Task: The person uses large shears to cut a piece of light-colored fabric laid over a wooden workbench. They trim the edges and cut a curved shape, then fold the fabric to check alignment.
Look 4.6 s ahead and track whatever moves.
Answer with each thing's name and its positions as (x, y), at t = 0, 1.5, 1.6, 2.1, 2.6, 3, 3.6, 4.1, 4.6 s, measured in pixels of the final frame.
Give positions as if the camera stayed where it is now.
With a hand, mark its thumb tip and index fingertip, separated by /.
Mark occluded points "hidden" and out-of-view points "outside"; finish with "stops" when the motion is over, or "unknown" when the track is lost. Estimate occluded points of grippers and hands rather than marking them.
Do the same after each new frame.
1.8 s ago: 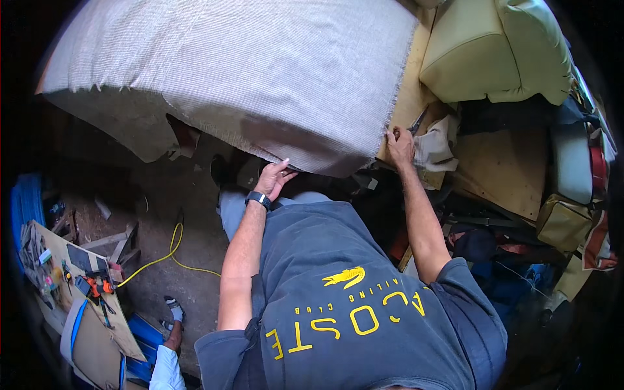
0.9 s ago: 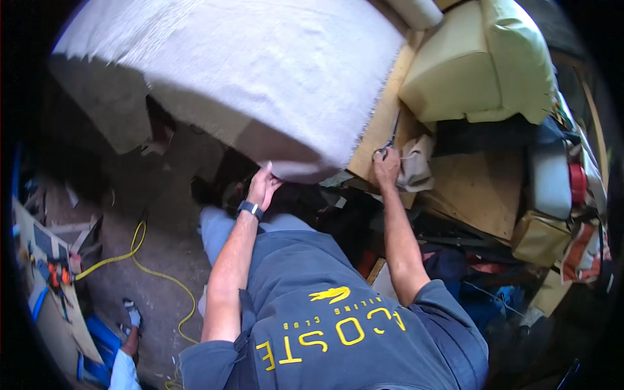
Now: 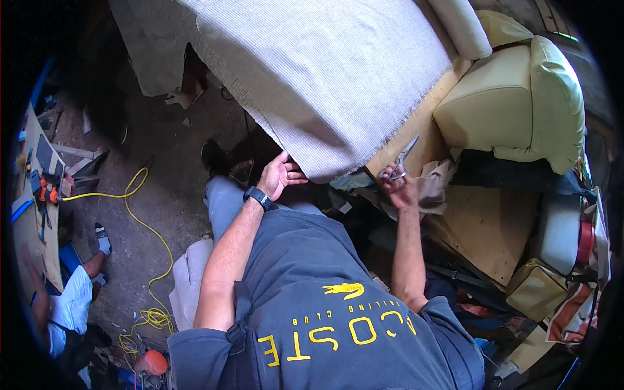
large metal shears: (401, 160) (414, 163) stops
cut light fabric panel: (327, 73) (338, 47) (338, 47) (344, 47) (342, 48) (345, 44) (343, 44) (345, 47) (350, 54)
left hand: (285, 151)/(301, 154) outside outside outside outside outside outside outside outside
right hand: (401, 166)/(392, 166) (437, 80)/(441, 84) (436, 75)/(441, 79) (431, 72)/(434, 74) (430, 71)/(430, 73) (435, 70)/(433, 74) (436, 70)/(435, 74) (438, 70)/(439, 76) (419, 51)/(431, 57)

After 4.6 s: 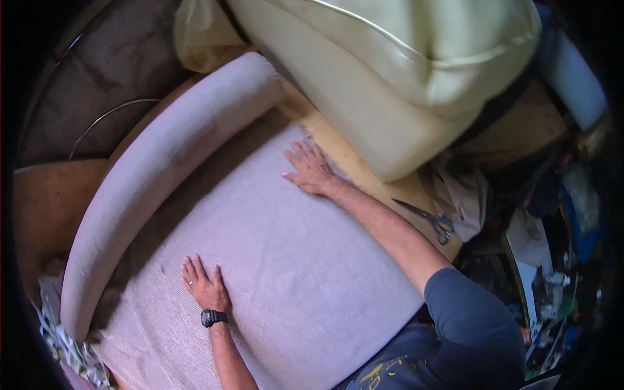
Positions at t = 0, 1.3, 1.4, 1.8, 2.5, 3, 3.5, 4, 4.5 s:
large metal shears: (430, 217) (430, 217) (430, 217) (423, 206) (449, 243) (457, 285) (443, 297) (453, 284) (446, 281)
cut light fabric panel: (297, 253) (326, 272) (332, 279) (340, 300) (321, 292) (349, 302) (344, 304) (329, 293) (338, 301)
light fabric sheet on a roll: (151, 327) (151, 327) (151, 327) (151, 327) (151, 327) (151, 327) (151, 327) (151, 327) outside
left hand: (213, 270)/(194, 256) (386, 288)/(378, 282) (386, 306)/(386, 289) (413, 308)/(420, 294) (396, 301)/(396, 292) (415, 305)/(417, 302) (419, 307)/(418, 303) (393, 307)/(384, 299) (397, 307)/(391, 302)
right hand: (284, 177)/(286, 153) (462, 242)/(460, 242) (461, 233)/(458, 231) (436, 215)/(432, 199) (458, 246)/(461, 242) (475, 284)/(469, 264) (460, 297)/(454, 277) (470, 282)/(467, 262) (461, 281)/(457, 262)

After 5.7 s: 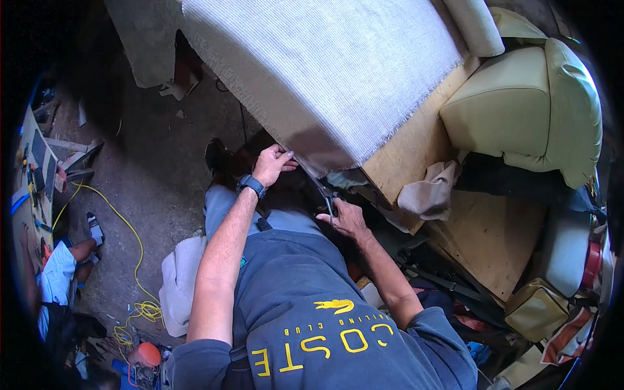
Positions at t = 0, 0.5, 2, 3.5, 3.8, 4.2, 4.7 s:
large metal shears: (322, 189) (325, 190) (319, 186) (296, 167) (295, 167) (291, 163) (285, 159)
light fabric sheet on a roll: (151, 37) (148, 37) (149, 31) (137, 27) (140, 27) (143, 16) (140, 8)
left hand: (291, 152)/(292, 151) (291, 153)/(292, 150) (292, 157)/(292, 151) (283, 169)/(285, 166) (283, 169)/(285, 166) (279, 171)/(279, 169) (272, 174)/(272, 172)
right hand: (320, 218)/(337, 209) (325, 215)/(342, 211) (315, 208)/(334, 205) (292, 198)/(313, 187) (290, 197)/(312, 189) (288, 194)/(310, 190) (281, 188)/(302, 187)

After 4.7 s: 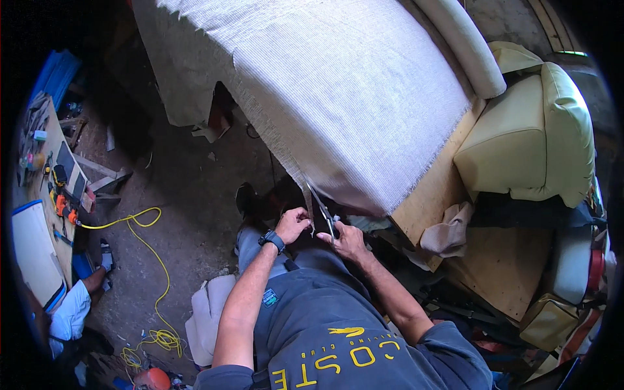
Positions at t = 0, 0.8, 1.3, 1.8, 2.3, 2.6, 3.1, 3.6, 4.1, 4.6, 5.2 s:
large metal shears: (323, 209) (313, 194) (307, 185) (301, 178) (295, 167) (290, 161) (290, 162) (281, 156) (273, 141) (264, 129) (257, 123)
light fabric sheet on a roll: (200, 54) (206, 35) (208, 33) (209, 34) (209, 33) (210, 36) (207, 20) (206, 21) (211, 20) (212, 17) (213, 12)
left hand: (309, 221)/(309, 219) (302, 226)/(302, 225) (295, 230)/(295, 228) (291, 233)/(291, 230) (286, 234)/(287, 231) (283, 236)/(287, 233) (241, 115)/(251, 111) (237, 136)/(237, 131) (239, 137)/(240, 134) (234, 140)/(235, 136) (223, 141)/(226, 137)
right hand: (320, 235)/(338, 233) (310, 222)/(330, 223) (302, 215)/(325, 215) (297, 206)/(318, 205) (290, 196)/(312, 196) (285, 187)/(307, 188) (287, 188)/(308, 190) (274, 177)/(298, 180) (267, 167)/(292, 169) (256, 157)/(280, 164) (248, 149)/(270, 161)

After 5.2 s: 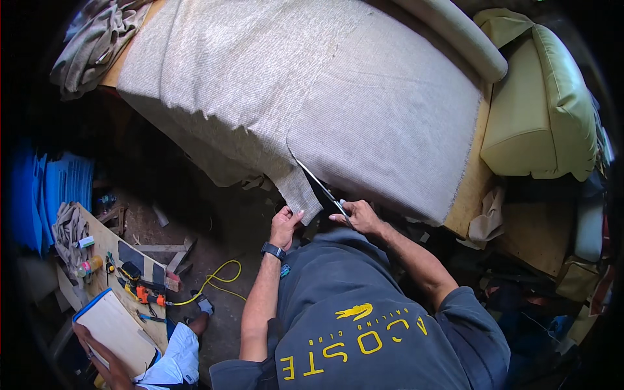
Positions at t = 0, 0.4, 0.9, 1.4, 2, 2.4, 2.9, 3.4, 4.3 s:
large metal shears: (327, 192) (318, 186) (309, 185) (298, 184) (283, 175) (278, 170) (284, 150) (291, 137) (299, 123)
light fabric sheet on a roll: (224, 88) (222, 82) (222, 75) (229, 67) (241, 54) (236, 54) (246, 50) stops
left hand: (301, 212)/(300, 206) (292, 216)/(291, 209) (275, 218)/(275, 212) (240, 214)/(241, 209) (216, 192)/(217, 188) (212, 185)/(215, 181) (241, 82)/(242, 67) (235, 86)/(238, 71) (226, 96)/(229, 75)
right hand: (332, 219)/(346, 217) (319, 213)/(333, 213) (310, 213)/(326, 214) (294, 211)/(309, 217) (265, 194)/(271, 209) (259, 185)/(262, 203) (264, 165)/(266, 186) (272, 151)/(273, 171) (279, 132)/(277, 153)

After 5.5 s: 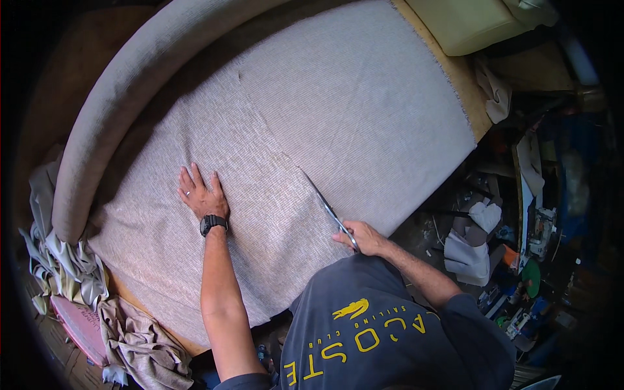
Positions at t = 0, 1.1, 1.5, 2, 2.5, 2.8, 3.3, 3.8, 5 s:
large metal shears: (330, 210) (310, 184) (302, 172) (304, 180) (293, 164) (294, 160) (287, 146) (278, 133) (250, 105)
right hand: (334, 237)/(348, 241) (314, 212)/(330, 218) (307, 199)/(323, 207) (306, 205)/(322, 211) (293, 190)/(311, 200) (296, 188)/(313, 197) (288, 172)/(307, 183) (280, 156)/(298, 170) (245, 121)/(263, 139)

